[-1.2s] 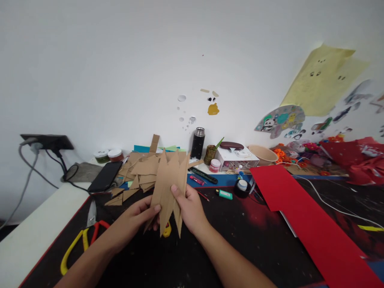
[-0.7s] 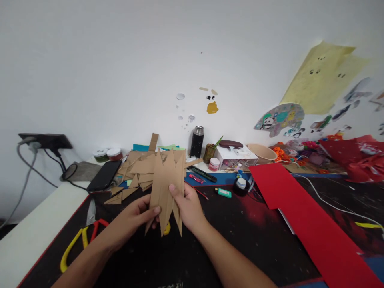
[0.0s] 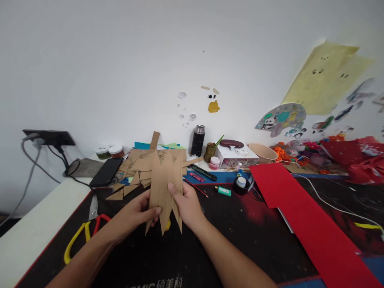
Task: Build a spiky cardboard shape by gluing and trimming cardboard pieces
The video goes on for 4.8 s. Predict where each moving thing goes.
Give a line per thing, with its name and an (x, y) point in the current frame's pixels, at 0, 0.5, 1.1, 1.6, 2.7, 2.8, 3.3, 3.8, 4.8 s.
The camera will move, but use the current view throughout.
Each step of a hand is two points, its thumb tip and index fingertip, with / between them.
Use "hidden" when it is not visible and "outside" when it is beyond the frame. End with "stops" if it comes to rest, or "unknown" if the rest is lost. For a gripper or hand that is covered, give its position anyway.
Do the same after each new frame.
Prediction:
stack of spiky cardboard pieces: (166, 188) (172, 183) (172, 184) (173, 182) (168, 185) (168, 185) (170, 184) (169, 185) (177, 178)
left hand: (165, 211)/(166, 199) (158, 204)/(166, 191) (159, 193)/(154, 202) (155, 186)/(147, 204) (168, 204)/(168, 196) (167, 206)/(168, 195) (166, 203)/(169, 196) (166, 204)/(168, 196) (164, 200)/(159, 206)
right hand: (169, 184)/(164, 184) (176, 177)/(171, 178) (175, 178)/(172, 178) (177, 177)/(172, 179) (171, 181)/(168, 184) (171, 182)/(168, 183) (173, 180)/(170, 182) (171, 182)/(168, 184) (179, 176)/(176, 176)

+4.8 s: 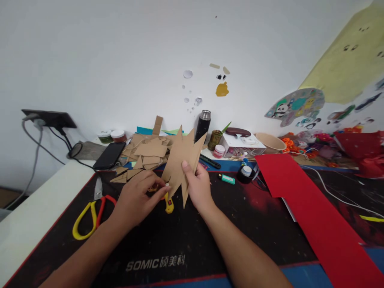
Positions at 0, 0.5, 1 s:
right hand: (184, 161)/(180, 161) (179, 167)/(177, 165) (174, 170)/(173, 167)

